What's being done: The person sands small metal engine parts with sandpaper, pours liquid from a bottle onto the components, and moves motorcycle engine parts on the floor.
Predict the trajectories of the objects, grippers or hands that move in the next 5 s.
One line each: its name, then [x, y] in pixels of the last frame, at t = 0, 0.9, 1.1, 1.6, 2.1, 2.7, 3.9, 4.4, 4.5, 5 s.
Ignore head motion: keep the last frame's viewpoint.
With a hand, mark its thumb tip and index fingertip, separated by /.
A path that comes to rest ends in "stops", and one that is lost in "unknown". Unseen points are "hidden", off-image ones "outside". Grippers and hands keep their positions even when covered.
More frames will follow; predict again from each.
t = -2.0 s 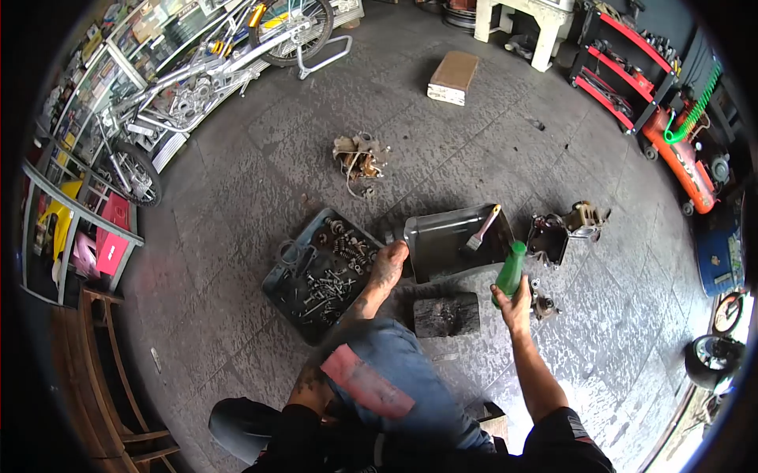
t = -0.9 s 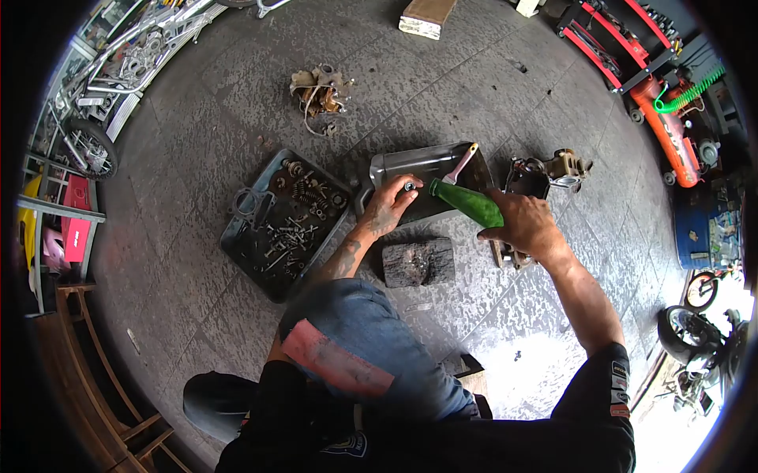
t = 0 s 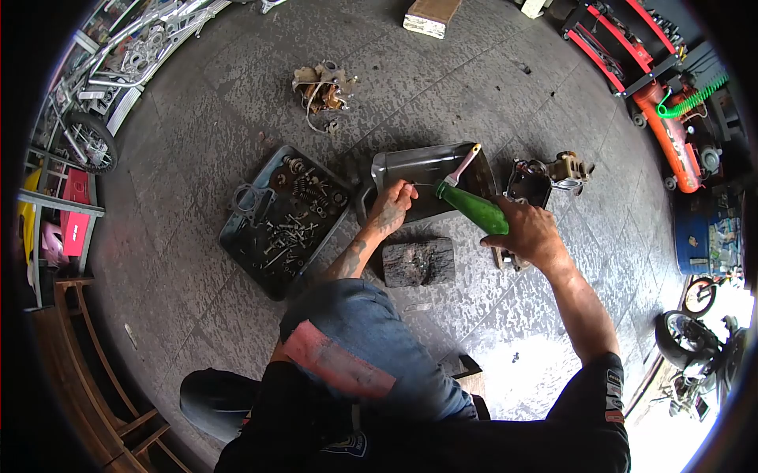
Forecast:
green plastic bottle: [476, 208] [473, 208] [470, 209] [464, 218] [466, 218] [498, 230] [467, 239] stops
small metal engine valve: [410, 186] [409, 187] [410, 191] [409, 194] [406, 185] [400, 182] [313, 196] [315, 198] [299, 193] [142, 271]
thin metal scraper blade: [423, 307] [423, 307] [423, 307] [423, 307] [423, 307] hidden [430, 291] [419, 297] [420, 282] [208, 238]
left hand: [413, 184]/[414, 195] [412, 196]/[418, 183] [408, 193]/[421, 190] [410, 181]/[407, 202] [398, 178]/[408, 189] [399, 183]/[405, 189] [319, 204]/[325, 204] [311, 203]/[327, 204] [291, 200]/[314, 202] [131, 292]/[160, 251]
right hand: [487, 243]/[498, 202] [482, 243]/[494, 208] [478, 244]/[490, 206] [475, 254]/[485, 208] [471, 256]/[487, 210] [474, 236]/[504, 227] [423, 312]/[428, 301] [421, 302]/[423, 297] [422, 284]/[422, 275] [186, 282]/[182, 257]

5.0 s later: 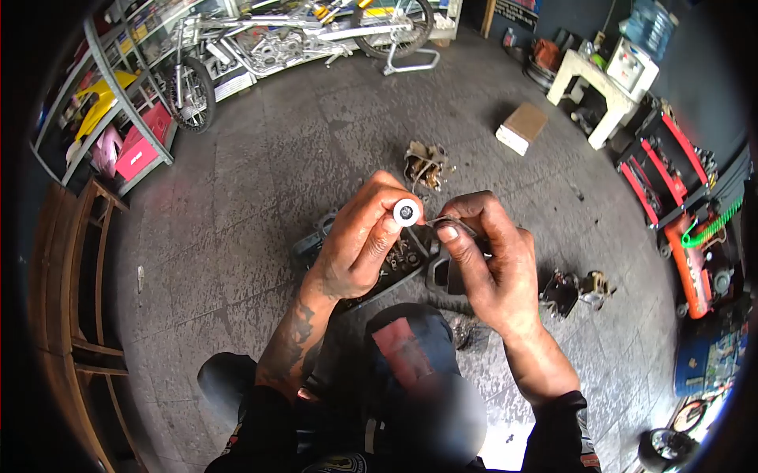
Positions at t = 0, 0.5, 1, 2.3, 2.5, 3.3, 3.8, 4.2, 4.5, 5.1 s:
small metal engine valve: [406, 213] [369, 251] [377, 261] [396, 241] [402, 234] [411, 234] [409, 229] [413, 229] [413, 232] [418, 242]
thin metal scraper blade: [445, 221] [404, 252] [406, 259] [417, 254] [420, 247] [423, 251] [414, 247] [419, 245] [421, 245] [427, 256]
left hand: [400, 218]/[418, 211] [359, 263]/[379, 231] [371, 270]/[379, 242] [391, 245]/[389, 234] [393, 240]/[391, 229] [404, 239]/[399, 233] [404, 239]/[396, 229] [409, 241]/[400, 230] [408, 243]/[400, 230] [408, 248]/[406, 236]
right hand: [444, 233]/[450, 220] [407, 260]/[422, 239] [409, 266]/[418, 249] [418, 258]/[428, 244] [425, 249]/[432, 238] [436, 252]/[443, 246] [426, 250]/[434, 246] [430, 248]/[438, 246] [431, 249]/[439, 246] [440, 256]/[447, 251]

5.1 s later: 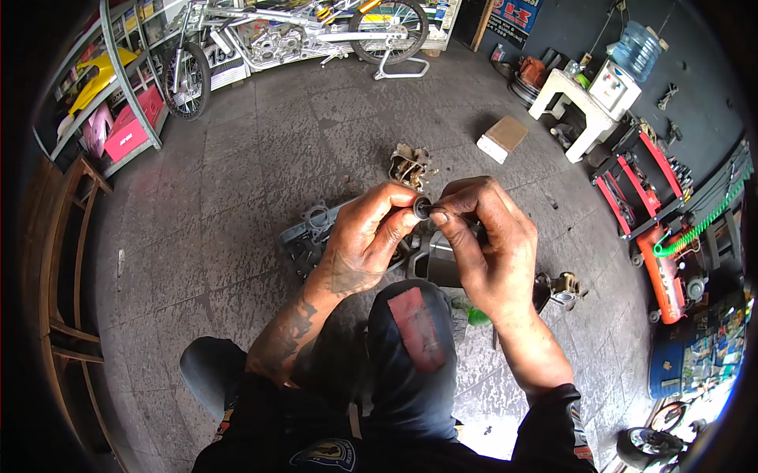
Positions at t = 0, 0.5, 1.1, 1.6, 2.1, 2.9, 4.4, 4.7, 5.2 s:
small metal engine valve: [423, 208] [424, 212] [425, 211] [427, 214] [426, 215] [420, 215] [412, 223] [425, 269] [436, 264]
thin metal scraper blade: [437, 209] [439, 214] [440, 219] [441, 216] [441, 218] [438, 217] [441, 363] [447, 363] [449, 359]
left hand: [415, 212]/[413, 203] [417, 214]/[415, 208] [420, 216]/[418, 214] [420, 218]/[420, 217] [415, 212]/[419, 221] [414, 217]/[414, 219] [408, 227]/[414, 240] [425, 268]/[427, 276] [438, 265]/[438, 273]
right hand: [445, 213]/[451, 209] [445, 220]/[451, 215] [444, 224]/[449, 220] [446, 225]/[452, 221] [448, 226]/[451, 223] [443, 223]/[451, 217] [442, 363]/[444, 361] [447, 362]/[449, 362] [470, 320]/[494, 315]

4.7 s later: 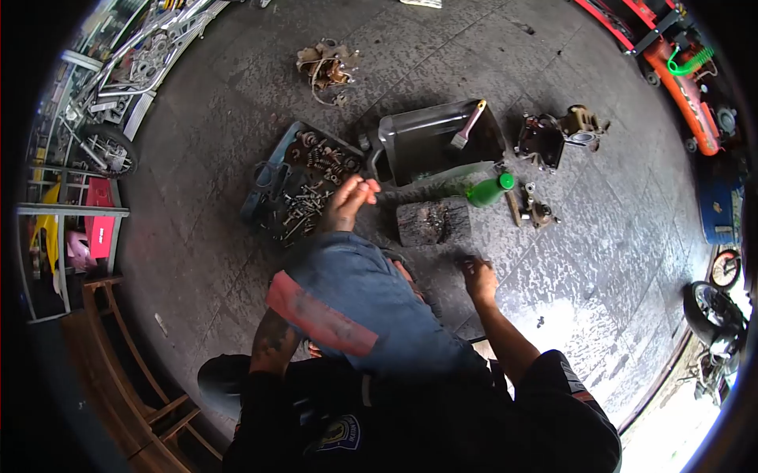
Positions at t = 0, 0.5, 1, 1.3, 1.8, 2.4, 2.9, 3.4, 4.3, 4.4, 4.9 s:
green plastic bottle: [488, 190] [500, 190] [491, 164] [495, 165] [486, 162] [483, 159] [480, 158] [474, 164] [459, 167] [462, 169] [494, 190]
small metal engine valve: [365, 183] [388, 163] [403, 146] [411, 142] [421, 145] [426, 143] [426, 147] [431, 142] [426, 146] [431, 146] [346, 142]
thin metal scraper blade: [465, 263] [460, 264] [452, 266] [446, 267] [446, 267] [446, 267] hidden hidden hidden hidden hidden
left hand: [363, 182]/[373, 189] [391, 164]/[396, 172] [406, 148]/[408, 152] [417, 146]/[421, 139] [426, 150]/[428, 139] [427, 146]/[432, 142] [428, 145]/[429, 149] [427, 148]/[433, 139] [426, 144]/[429, 146] [430, 149]/[431, 146] [350, 145]/[346, 142]
right hand: [464, 263]/[467, 260] [473, 203]/[500, 187] [491, 196]/[503, 168] [512, 191]/[517, 157] [508, 186]/[514, 160] [511, 189]/[517, 161] [510, 191]/[516, 164] [509, 195]/[514, 168] [491, 209]/[503, 181] [486, 210]/[500, 186] [483, 208]/[514, 193]

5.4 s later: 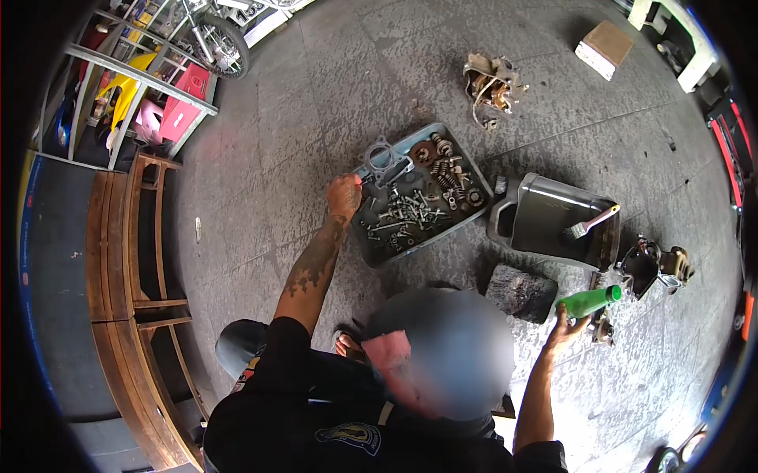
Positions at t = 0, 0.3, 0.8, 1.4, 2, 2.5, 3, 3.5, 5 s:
green plastic bottle: [587, 303] [576, 270] [579, 273] [494, 399] stops
small metal engine valve: hidden hidden hidden hidden hidden [398, 258] [333, 378] [354, 425] [518, 404]
reddish sandpaper strip: [393, 369] [393, 369] [393, 369] [393, 369] [393, 369] [393, 369] [393, 369] [393, 369] [473, 397]
left hand: [359, 186]/[358, 180] [357, 185]/[356, 179] [379, 199]/[378, 195] [383, 281]/[382, 276] [364, 335]/[374, 326] [402, 272]/[396, 261] [325, 354]/[296, 360] [321, 408]/[294, 426] [464, 415]/[451, 377]
right hand: [564, 304]/[590, 306] [567, 300]/[589, 299] [560, 296]/[583, 299] [551, 335]/[558, 333] [509, 357]/[521, 350] [524, 321]/[543, 307] [373, 390]/[342, 375] [353, 388]/[355, 377] [490, 389]/[502, 384]

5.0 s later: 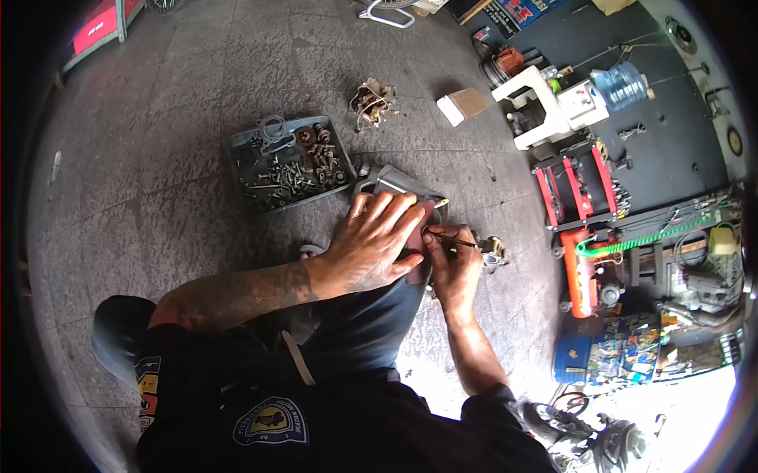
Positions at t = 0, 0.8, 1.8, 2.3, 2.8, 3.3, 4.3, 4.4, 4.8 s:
small metal engine valve: [448, 239] [443, 243] [437, 266] [437, 266] [444, 228] [436, 268] [440, 227] [432, 251] [432, 277]
left hand: [414, 261]/[419, 208] [407, 270]/[418, 202] [401, 270]/[409, 202] [401, 269]/[409, 199] [401, 273]/[411, 203] [398, 271]/[407, 202] [399, 274]/[408, 202] [399, 273]/[408, 200] [396, 271]/[405, 195]
right hand: [426, 236]/[434, 229] [425, 241]/[437, 239] [409, 254]/[425, 251] [414, 248]/[427, 246] [416, 236]/[429, 237] [407, 257]/[421, 259] [410, 237]/[424, 236] [407, 246]/[420, 245] [401, 262]/[416, 260]

